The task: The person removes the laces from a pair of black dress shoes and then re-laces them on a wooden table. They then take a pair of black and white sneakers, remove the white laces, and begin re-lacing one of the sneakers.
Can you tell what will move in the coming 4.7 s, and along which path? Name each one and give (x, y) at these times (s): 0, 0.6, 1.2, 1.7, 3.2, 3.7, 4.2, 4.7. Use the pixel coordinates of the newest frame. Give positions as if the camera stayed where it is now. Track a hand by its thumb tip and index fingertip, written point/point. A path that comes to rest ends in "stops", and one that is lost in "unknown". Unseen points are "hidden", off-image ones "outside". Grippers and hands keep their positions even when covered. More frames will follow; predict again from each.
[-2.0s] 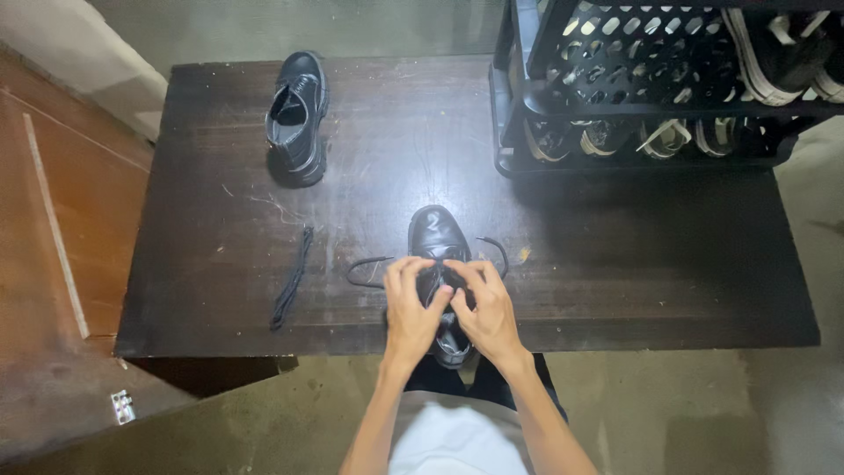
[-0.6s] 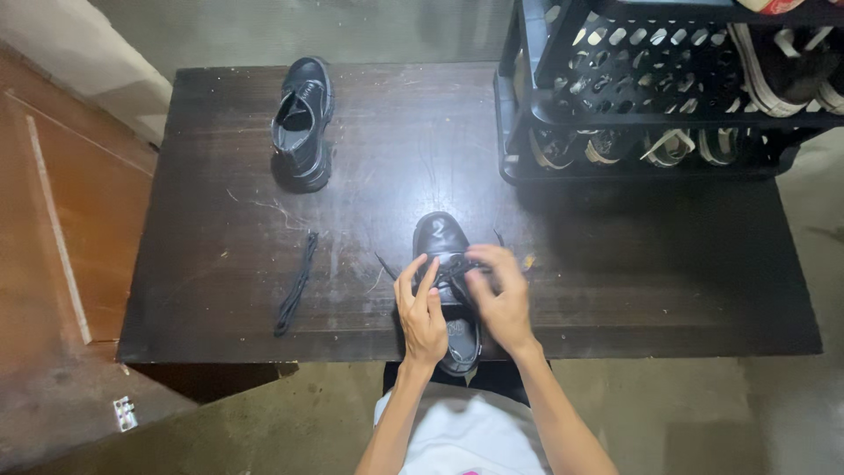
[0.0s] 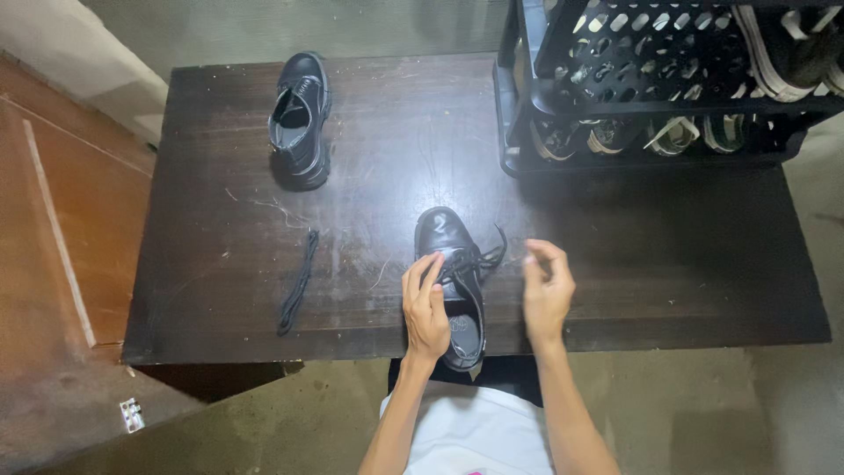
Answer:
black shoelace: (472, 263) (477, 268) (482, 266) (481, 266) (475, 269) (455, 268) (443, 269) (445, 267)
left hand: (436, 282)/(441, 257) (435, 275)/(446, 253) (452, 272)/(449, 263) (467, 277)/(459, 269) (466, 279)/(464, 269) (384, 255)/(374, 232) (427, 287)/(420, 263) (428, 282)/(413, 255)
right hand: (526, 257)/(526, 243) (487, 273)/(485, 268) (459, 291)/(466, 274) (484, 277)/(481, 270) (478, 281)/(481, 282) (477, 282)/(480, 271) (445, 283)/(446, 265) (441, 278)/(441, 259)

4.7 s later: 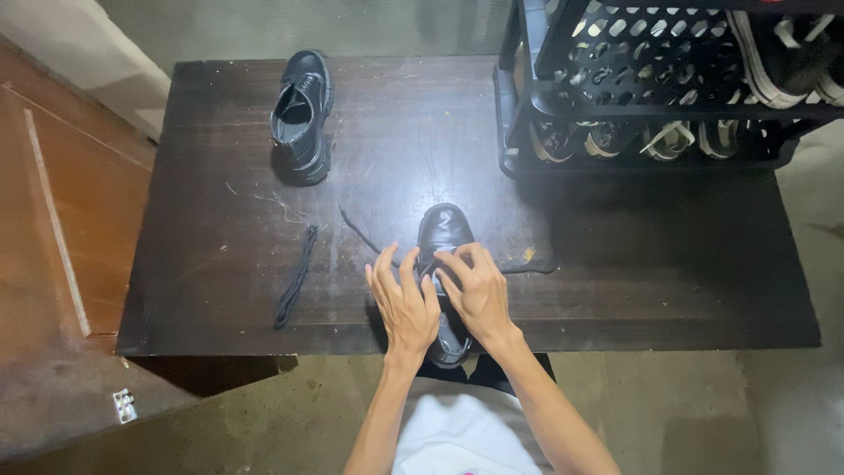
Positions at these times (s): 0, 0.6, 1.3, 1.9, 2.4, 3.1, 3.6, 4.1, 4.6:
black shoelace: (444, 263) (455, 255) (463, 256) (473, 265) (476, 265) (482, 261) (487, 262) (488, 258) (462, 253)
left hand: (427, 278)/(413, 250) (421, 278)/(412, 251) (419, 277)/(411, 253) (422, 279)/(413, 256) (425, 281)/(415, 259) (425, 279)/(422, 259) (432, 281)/(440, 260) (471, 275)/(468, 258) (400, 237)/(395, 239)
right hand: (440, 273)/(441, 255) (483, 247)/(482, 242) (482, 248)/(481, 244) (434, 277)/(435, 262) (499, 263)/(497, 260) (456, 272)/(457, 266) (485, 286)/(518, 247) (488, 273)/(486, 261) (495, 276)/(484, 260)

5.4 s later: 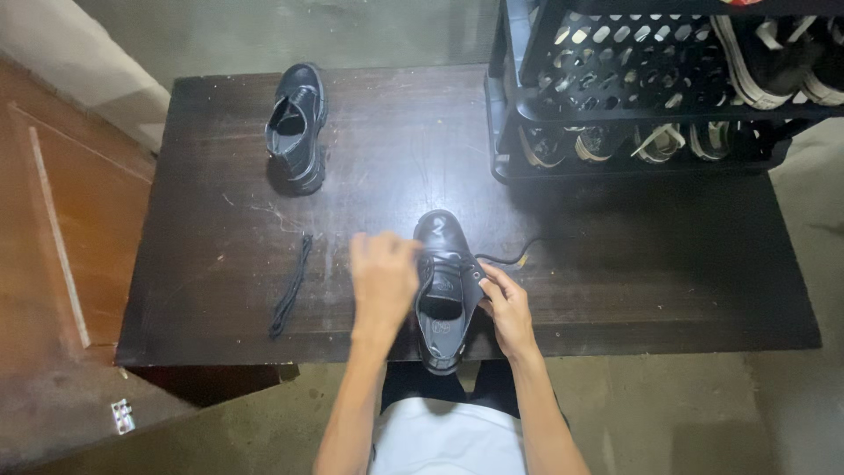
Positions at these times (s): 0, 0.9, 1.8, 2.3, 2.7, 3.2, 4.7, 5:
black dress shoe: (444, 289) (441, 289) (441, 290) (442, 290) (438, 288) (437, 287) (427, 296) (429, 291)
black shoelace: (435, 260) (425, 260) (403, 266) (371, 267) (369, 265) (371, 267) (367, 278) (369, 277)
left hand: (410, 254)/(415, 251) (425, 276)/(418, 250) (407, 270)/(403, 261) (359, 264)/(372, 267) (397, 273)/(387, 252) (400, 269)/(406, 273) (396, 271)/(389, 268) (381, 268)/(376, 265)
right hand: (483, 281)/(475, 265) (442, 279)/(437, 250) (430, 305)/(428, 286) (434, 301)/(430, 290) (433, 299)/(428, 289) (433, 297)/(427, 288) (412, 377)/(436, 315) (423, 381)/(433, 338)

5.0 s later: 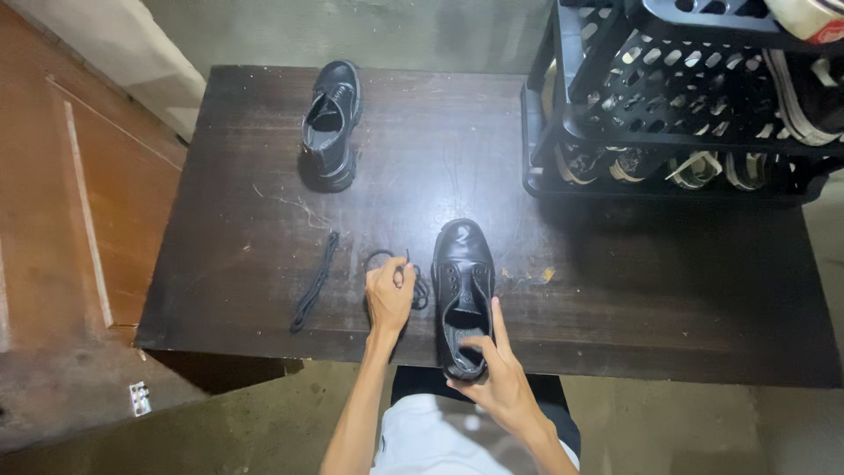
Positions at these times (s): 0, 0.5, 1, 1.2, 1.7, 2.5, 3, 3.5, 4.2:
black dress shoe: (463, 296) (452, 208) (389, 134) (388, 126) stops
black shoelace: (397, 276) (396, 278) (406, 283) (403, 282) (396, 279) (458, 296) (473, 321) (490, 336) (491, 338)
left hand: (410, 268)/(405, 264) (421, 275)/(417, 276) (428, 274)/(422, 276) (428, 275)/(422, 276) (420, 273)/(417, 268) (450, 316)/(464, 293) (481, 315)/(475, 304) (494, 321)/(502, 309) (495, 317)/(507, 300)
right hand: (449, 384)/(461, 342) (442, 276)/(463, 253) (379, 189)/(399, 169) (373, 183)/(393, 161) (439, 237)/(432, 228) (526, 291)/(525, 288) (514, 326)/(513, 320) (504, 319)/(500, 314) (496, 327)/(493, 318)

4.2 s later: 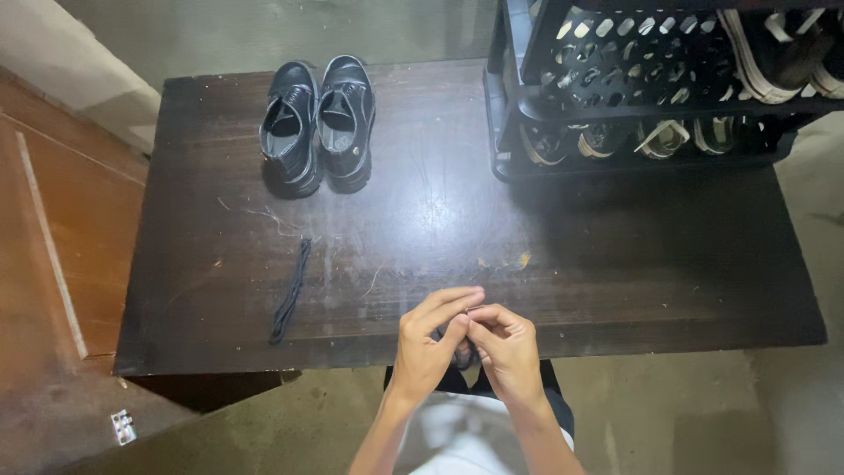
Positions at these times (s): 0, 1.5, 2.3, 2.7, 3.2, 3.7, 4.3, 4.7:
black shoelace: (464, 336) (399, 295) (441, 302) (479, 335) (454, 329) (397, 309) (390, 298) (387, 302)
left hand: (464, 316)/(476, 296) (257, 273)/(263, 266) (321, 285)/(336, 287) (472, 311)/(477, 295) (431, 292)/(450, 301) (393, 247)/(404, 244) (408, 298)/(377, 264) (411, 324)/(373, 294)
right hand: (470, 324)/(467, 315) (524, 320)/(519, 312) (552, 303)/(554, 291) (483, 325)/(484, 309) (462, 325)/(469, 294) (402, 342)/(406, 329) (406, 368)/(413, 337) (422, 297)/(397, 272)

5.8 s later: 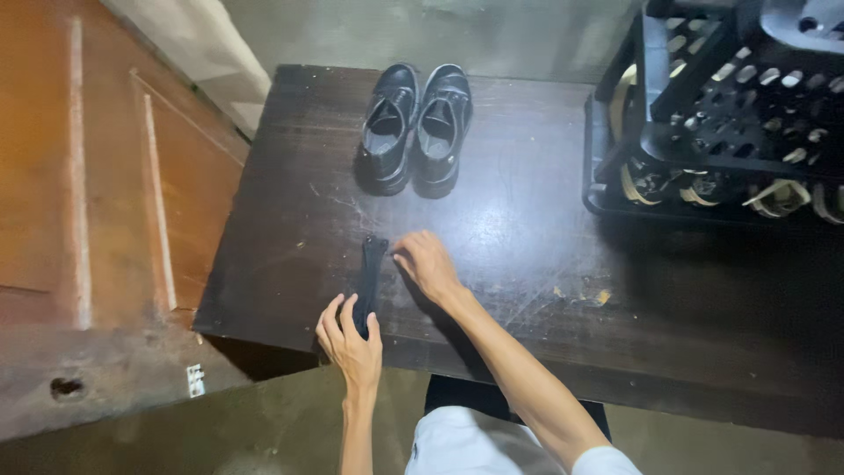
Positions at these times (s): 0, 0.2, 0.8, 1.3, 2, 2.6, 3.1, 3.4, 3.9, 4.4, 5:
black and white sneaker: outside outside outside outside outside outside (580, 266) (518, 279) (502, 290) (499, 283) (492, 285)
black and white sneaker: outside outside outside outside outside outside (662, 265) (588, 274) (560, 287) stops
left hand: (370, 318)/(354, 302) (431, 320)/(430, 301) (524, 309)/(526, 279) (520, 317)/(524, 287) (495, 323)/(496, 298) (537, 317)/(539, 293) (532, 280)/(563, 279) (480, 284)/(512, 290) (483, 284)/(481, 284) (472, 286)/(464, 269) (471, 296)/(455, 263)
right hand: (396, 258)/(400, 248) (452, 289)/(453, 279) (554, 336)/(558, 320) (642, 285)/(671, 276) (821, 93)/outside outside (582, 389)/(616, 372) (524, 386)/(548, 362) (500, 377)/(529, 347) (511, 374)/(526, 345) (529, 363)/(560, 321)

